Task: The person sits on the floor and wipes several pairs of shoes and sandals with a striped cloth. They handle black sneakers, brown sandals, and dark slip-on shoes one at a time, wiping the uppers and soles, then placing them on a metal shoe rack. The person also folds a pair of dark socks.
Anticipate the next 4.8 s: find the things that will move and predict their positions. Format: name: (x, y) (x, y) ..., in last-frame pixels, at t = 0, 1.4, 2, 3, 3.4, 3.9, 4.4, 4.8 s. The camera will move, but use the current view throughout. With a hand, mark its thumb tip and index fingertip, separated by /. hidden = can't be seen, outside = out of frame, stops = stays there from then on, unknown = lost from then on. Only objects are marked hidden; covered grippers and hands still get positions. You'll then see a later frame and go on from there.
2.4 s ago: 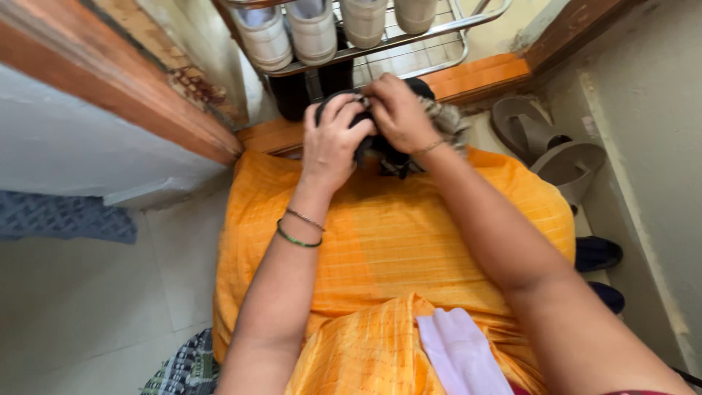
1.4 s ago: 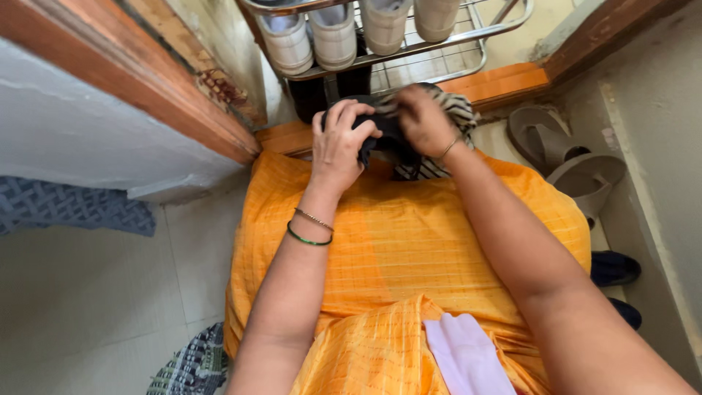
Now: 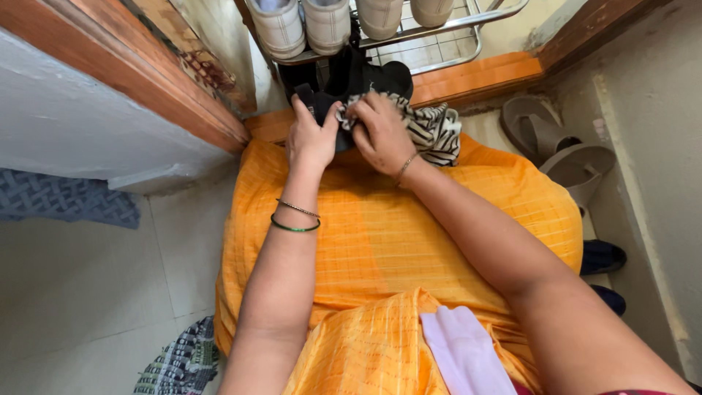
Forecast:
black sneaker: (356, 93) (361, 112) (352, 107) (349, 110) (341, 112) (344, 117) (364, 105) (350, 81)
black and white striped cloth: (428, 129) (411, 151) (400, 143) (416, 136) (413, 129) (416, 137) (411, 135) (418, 134)
left hand: (341, 107)/(296, 93) (346, 112)/(305, 102) (336, 98)/(326, 94) (306, 96)/(319, 105) (296, 100)/(312, 102) (295, 100)/(310, 106) (346, 109)/(352, 100) (325, 98)/(345, 87)
right hand: (366, 124)/(360, 112) (407, 84)/(412, 81) (385, 89)/(391, 77) (349, 128)/(350, 117) (349, 115)/(345, 104) (377, 93)/(376, 76) (412, 66)/(410, 62) (343, 113)/(328, 93)

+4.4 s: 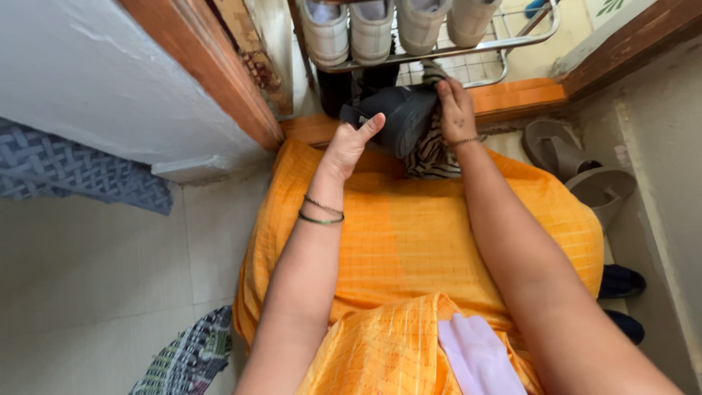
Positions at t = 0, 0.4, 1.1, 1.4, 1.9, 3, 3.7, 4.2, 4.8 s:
black sneaker: (393, 115) (382, 91) (363, 101) (363, 98) (361, 105) (415, 142) outside outside hidden
black and white striped cloth: (432, 148) (448, 145) (443, 148) (436, 156) (420, 156) (465, 158) (488, 180) (480, 166) (515, 151)
left hand: (377, 116)/(381, 109) (357, 105)/(376, 96) (349, 104)/(364, 98) (317, 104)/(331, 101) (303, 108)/(321, 106) (421, 156)/(410, 138) outside outside (548, 124)/(545, 93)
right hand: (440, 83)/(437, 80) (378, 119)/(367, 99) (369, 105)/(363, 88) (379, 135)/(376, 121) (423, 133)/(420, 117) (468, 96)/(463, 82) (544, 52)/(543, 32) (523, 53)/(519, 41) (561, 88)/(562, 77)

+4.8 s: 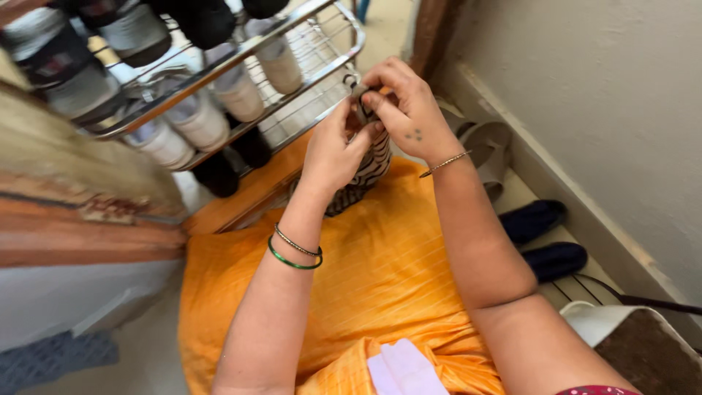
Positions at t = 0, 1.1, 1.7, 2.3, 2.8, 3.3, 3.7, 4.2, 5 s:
black and white striped cloth: (364, 165) (341, 171) (334, 168) (307, 187) (328, 182) (367, 149) (336, 169) (331, 164) (332, 174)
brown sandal: (487, 151) (433, 101) (272, 141) (279, 151) (289, 157) (313, 146) (298, 129) (284, 138) (285, 139)
left hand: (379, 128)/(366, 98) (366, 187)/(332, 127) (261, 179)/(242, 170) (282, 184)/(254, 160) (283, 183)/(257, 163) (272, 170)/(300, 171) (273, 171)/(290, 166) (274, 160)/(260, 159) (292, 171)/(266, 160)
right hand: (369, 94)/(365, 84) (486, 38)/(497, 36) (343, 133)/(336, 120) (296, 146)/(288, 145) (330, 112)/(317, 103) (374, 80)/(371, 75) (311, 170)/(311, 150) (301, 178)/(287, 161) (305, 143)/(307, 136)

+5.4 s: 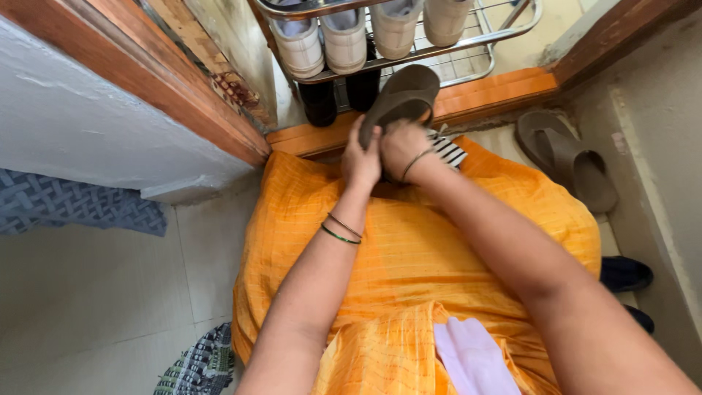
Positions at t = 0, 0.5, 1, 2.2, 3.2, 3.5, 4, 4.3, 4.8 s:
black and white striped cloth: (439, 150) (436, 138) (408, 122) (379, 141) (373, 144) (376, 135) (389, 141) (427, 153) (446, 150)
brown sandal: (399, 104) (401, 103) (408, 128) (375, 127) (383, 121) (383, 117) (391, 113) (399, 122) (408, 125)
left hand: (376, 128)/(360, 117) (360, 123)/(374, 127) (361, 129)/(384, 153) (385, 145)/(361, 121) (388, 147)/(366, 129) (390, 147)/(368, 120) (395, 146)/(375, 120) (401, 153)/(380, 130) (387, 154)/(367, 127)
right hand: (388, 148)/(392, 141) (468, 91)/(461, 75) (412, 122)/(412, 106) (397, 132)/(387, 123) (401, 135)/(390, 124) (403, 137)/(392, 127) (412, 129)/(405, 122) (466, 91)/(459, 84) (488, 83)/(483, 75)

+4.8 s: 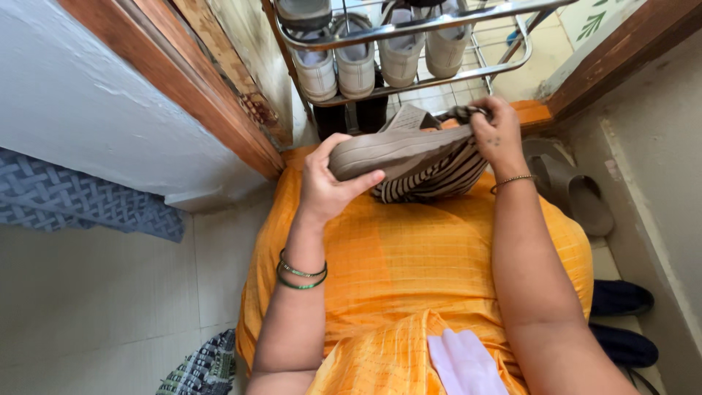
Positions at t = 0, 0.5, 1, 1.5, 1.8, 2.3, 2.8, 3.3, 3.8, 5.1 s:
black and white striped cloth: (439, 173) (436, 178) (447, 172) (443, 166) (454, 173) (484, 167) (442, 168) (442, 168) (396, 167) (422, 174)
brown sandal: (400, 146) outside outside hidden hidden hidden hidden hidden hidden hidden
brown sandal: (570, 191) (570, 191) (570, 191) (570, 191) (570, 191) (545, 184) (511, 125) (401, 114) (368, 128) (393, 141)
left hand: (381, 171)/(364, 146) (556, 68)/(579, 28) outside unknown
right hand: (478, 115)/(474, 107) (489, 121)/(487, 107) (481, 121)/(477, 112) (496, 113)/(497, 105) (499, 138)/(498, 132) (541, 178)/(552, 179) (516, 134)/(523, 122) (430, 108)/(428, 96) (397, 138)/(381, 126) (427, 127)/(420, 121)

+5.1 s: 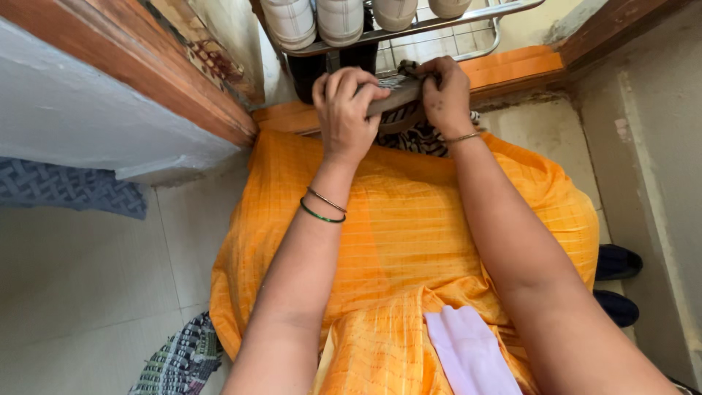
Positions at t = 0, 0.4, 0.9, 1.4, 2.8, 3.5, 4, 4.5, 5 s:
black and white striped cloth: (422, 132) (423, 129) (517, 150) (476, 162) (508, 156) (509, 148) (486, 122) (436, 92) (420, 106)
brown sandal: (389, 97) (372, 100) (433, 79) (479, 58) (464, 78) (464, 59) (421, 72) (365, 68) (344, 81)
left hand: (376, 102)/(374, 87) (360, 109)/(349, 91) (373, 88)/(367, 72) (407, 81)/(399, 68) (391, 95)/(386, 84) (385, 82)/(381, 68) (369, 84)/(360, 74) (308, 68)/(339, 53) (316, 68)/(323, 58)
right hand: (429, 77)/(420, 71) (426, 96)/(421, 93) (630, 119)/(629, 113) (506, 142)/(549, 133) (559, 170)/(567, 166) (521, 166)/(523, 167) (500, 158)/(506, 145) (381, 53)/(380, 31) (396, 55)/(404, 51)

